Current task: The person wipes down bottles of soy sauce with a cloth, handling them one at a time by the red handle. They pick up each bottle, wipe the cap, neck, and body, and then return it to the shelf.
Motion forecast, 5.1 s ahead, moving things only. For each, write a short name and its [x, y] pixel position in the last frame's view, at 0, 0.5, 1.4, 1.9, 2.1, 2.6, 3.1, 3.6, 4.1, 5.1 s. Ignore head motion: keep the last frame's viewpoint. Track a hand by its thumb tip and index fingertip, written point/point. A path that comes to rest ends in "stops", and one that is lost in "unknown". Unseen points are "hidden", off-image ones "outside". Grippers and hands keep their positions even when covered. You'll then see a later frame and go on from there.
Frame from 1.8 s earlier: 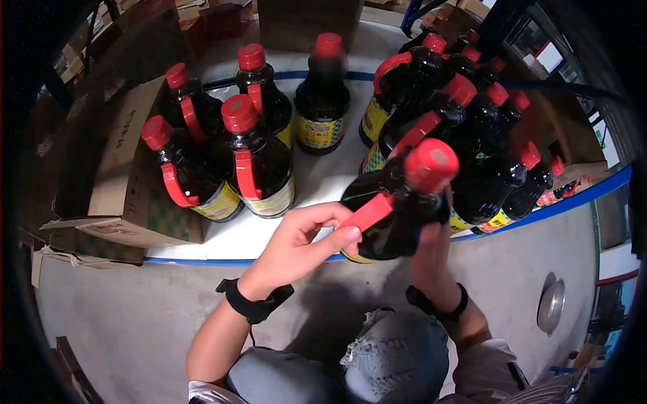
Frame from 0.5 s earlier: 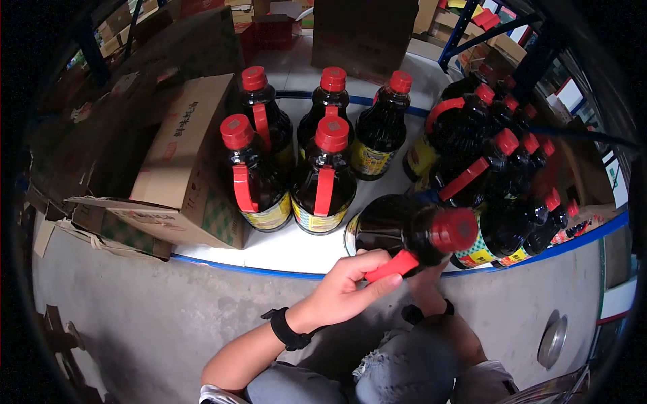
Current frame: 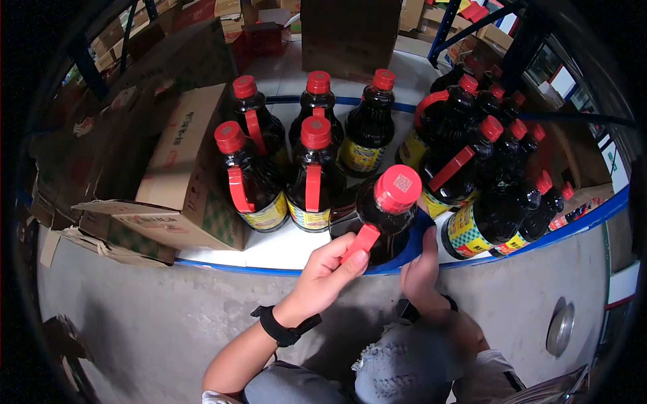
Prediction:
large soy sauce bottle with red cap and handle: [374, 217] [385, 202] [384, 201] [386, 202] [386, 200] [385, 202] [383, 201] [380, 202] [384, 204] [392, 193]
blue cloth: [409, 247] [404, 241] [392, 252] [400, 244] [391, 248] [387, 262] [410, 234] [412, 236] [400, 248] [386, 189]
left hand: [364, 253]/[368, 262] [373, 232]/[381, 241] [344, 231]/[346, 223] [351, 233]/[349, 225] [351, 232]/[350, 224] [348, 232]/[349, 227] [243, 313]/[225, 328] [253, 348]/[242, 387] [372, 271]/[363, 218] [367, 264]/[363, 246]
right hand: [433, 224]/[410, 189] [388, 258]/[403, 230] [371, 266]/[356, 260] [372, 265]/[353, 258] [370, 273]/[374, 242] [388, 256]/[384, 244] [382, 243]/[423, 189] [390, 244]/[415, 196] [358, 258]/[374, 220] [382, 212]/[390, 158]

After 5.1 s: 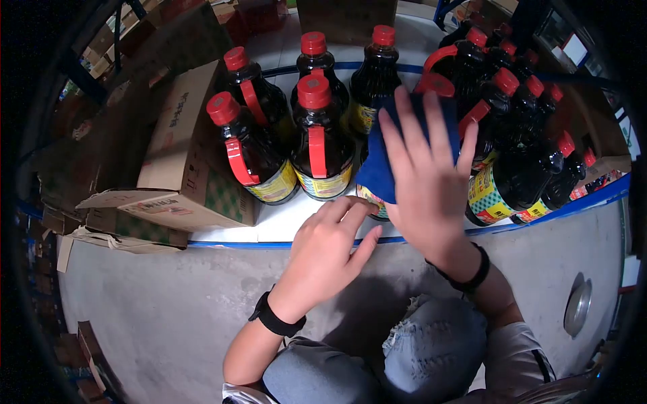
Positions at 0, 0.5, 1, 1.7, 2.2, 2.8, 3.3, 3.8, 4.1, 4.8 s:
large soy sauce bottle with red cap and handle: [401, 151] [402, 150] [405, 149] [405, 149] [405, 149] [405, 145] [407, 143] [400, 146] [411, 141] [422, 177]
blue cloth: [394, 146] [385, 214] [402, 241] [376, 221] [364, 194] [409, 193] [384, 189] [394, 217] [380, 158] [367, 200]
left hand: [379, 231]/[374, 212] [363, 253]/[354, 249] [361, 218]/[377, 207] [369, 225]/[370, 217] [375, 212]/[338, 159] [398, 225]/[413, 194] [381, 207]/[382, 174] [392, 243]/[397, 219] [373, 182]/[368, 144] [367, 206]/[364, 179]
right hand: [392, 173]/[395, 113] [383, 240]/[368, 210] [406, 248]/[391, 214] [395, 246]/[410, 212] [461, 208]/[458, 199] [428, 195]/[454, 158] [429, 183]/[451, 149] [421, 169]/[445, 146] [430, 177]/[446, 157] [486, 202]/[481, 193]

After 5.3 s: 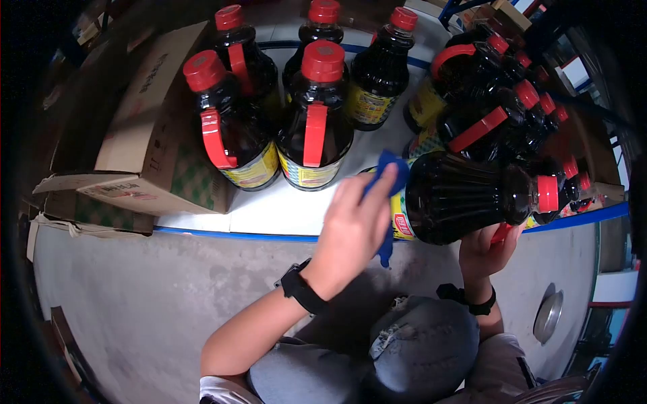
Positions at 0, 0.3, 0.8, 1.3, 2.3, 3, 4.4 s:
large soy sauce bottle with red cap and handle: [455, 197] [454, 202] [459, 214] [454, 207] [450, 198] [450, 201] [439, 209]
blue cloth: [388, 192] [367, 193] [455, 176] [375, 192] [426, 231] [351, 211] [360, 193]
left hand: [383, 203]/[399, 169] [361, 198]/[365, 173] [429, 205]/[466, 170] [363, 208]/[375, 178] [405, 264]/[429, 237] [350, 223]/[355, 190] [347, 197]/[361, 169]
right hand: [520, 230]/[513, 195] [521, 230]/[499, 226] [480, 241]/[488, 210] [499, 242]/[510, 206] [525, 226]/[495, 237] [521, 227]/[500, 215] [483, 236]/[489, 204]

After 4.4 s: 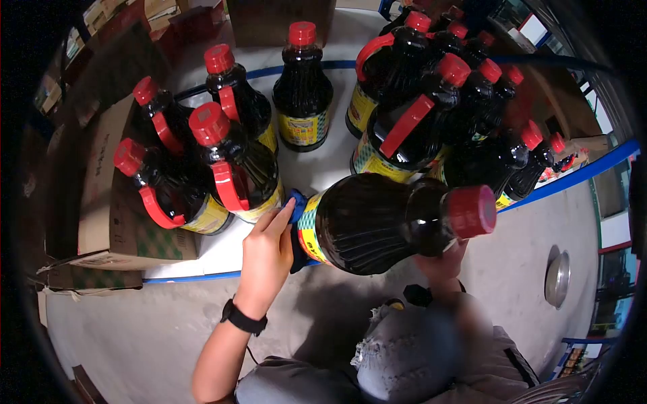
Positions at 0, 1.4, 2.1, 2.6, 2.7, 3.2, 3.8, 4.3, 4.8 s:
large soy sauce bottle with red cap and handle: [379, 222] [330, 187] [327, 182] [318, 195] [322, 197] [311, 193] [322, 193] [326, 157] [329, 149]
blue cloth: [298, 222] [448, 190] [375, 155] [376, 218] [388, 222] [370, 184] [406, 223] [373, 189] [361, 184]
left hand: [287, 229]/[293, 200] [377, 277]/[377, 236] [370, 266]/[364, 221] [330, 234]/[287, 200] [340, 224]/[285, 174] [343, 225]/[295, 174] [344, 281]/[298, 263] [331, 223]/[293, 206] [322, 222]/[297, 204]
right hand: [436, 239]/[442, 201] [477, 184]/[489, 157] [394, 158]/[358, 124] [385, 224]/[378, 201] [395, 220]/[392, 195] [386, 222]/[375, 205] [385, 222]/[386, 195] [339, 177]/[355, 156] [335, 170]/[352, 152]

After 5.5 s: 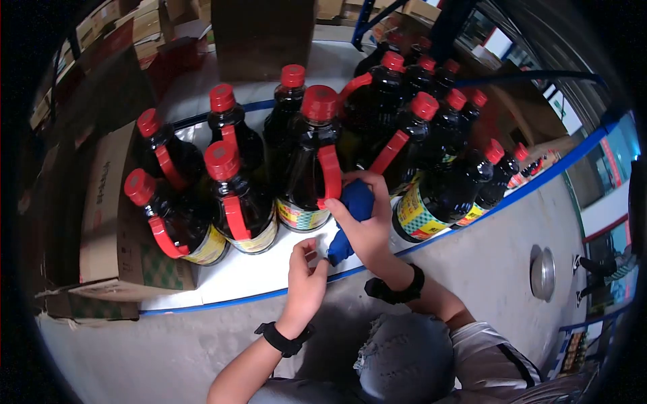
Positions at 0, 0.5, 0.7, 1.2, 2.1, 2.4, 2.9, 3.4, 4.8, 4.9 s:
blue cloth: [352, 212] [414, 264] [449, 249] [492, 237] [489, 214] [494, 205] [497, 192] [511, 173] [428, 238] [433, 235]
left hand: [323, 260]/[310, 238] [383, 271]/[385, 257] [375, 280]/[378, 270] [384, 273]/[387, 267] [371, 238]/[365, 236] [297, 377]/[258, 355] [512, 154]/[486, 165] [458, 202]/[444, 180] [439, 176]/[434, 167] [440, 177]/[436, 167]
right hand: [327, 202]/[350, 177] [397, 262]/[420, 241] [440, 231]/[461, 222] [500, 210]/[507, 210] [481, 215]/[493, 198] [488, 208]/[495, 192] [491, 192]/[496, 177] [508, 186]/[519, 168] [430, 249]/[420, 244] [432, 242]/[421, 238]

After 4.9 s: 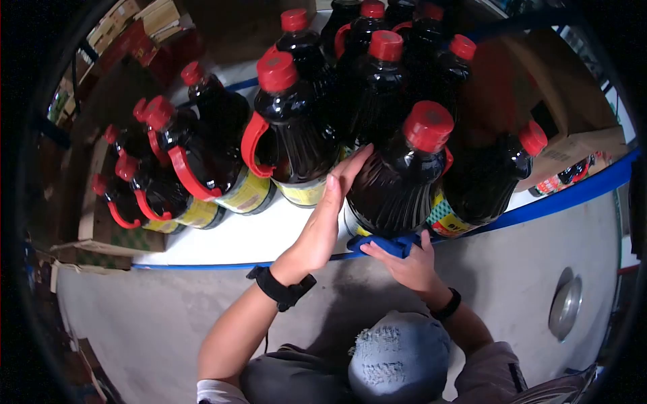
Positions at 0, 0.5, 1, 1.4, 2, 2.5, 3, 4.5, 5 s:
blue cloth: [386, 243] [377, 229] [449, 228] [398, 204] [390, 257] [395, 151] [383, 257] [375, 169] [449, 185]
large soy sauce bottle with red cap and handle: [397, 177] [398, 179] [392, 190] [401, 183] [400, 185] [371, 199] [371, 192] [369, 174] [366, 194]
left hand: [329, 173]/[366, 153] [326, 178]/[365, 154] [329, 183]/[362, 154] [326, 179]/[363, 154] [362, 215]/[359, 171] [350, 239]/[326, 180] [329, 229]/[327, 183] [353, 234]/[346, 188] [371, 230]/[341, 162]
right hand: [386, 251]/[364, 244] [376, 249]/[360, 230] [445, 225]/[437, 225] [390, 239]/[365, 221] [404, 262]/[392, 260] [413, 197]/[384, 169] [395, 269]/[378, 265] [337, 232]/[319, 208] [461, 178]/[468, 137]

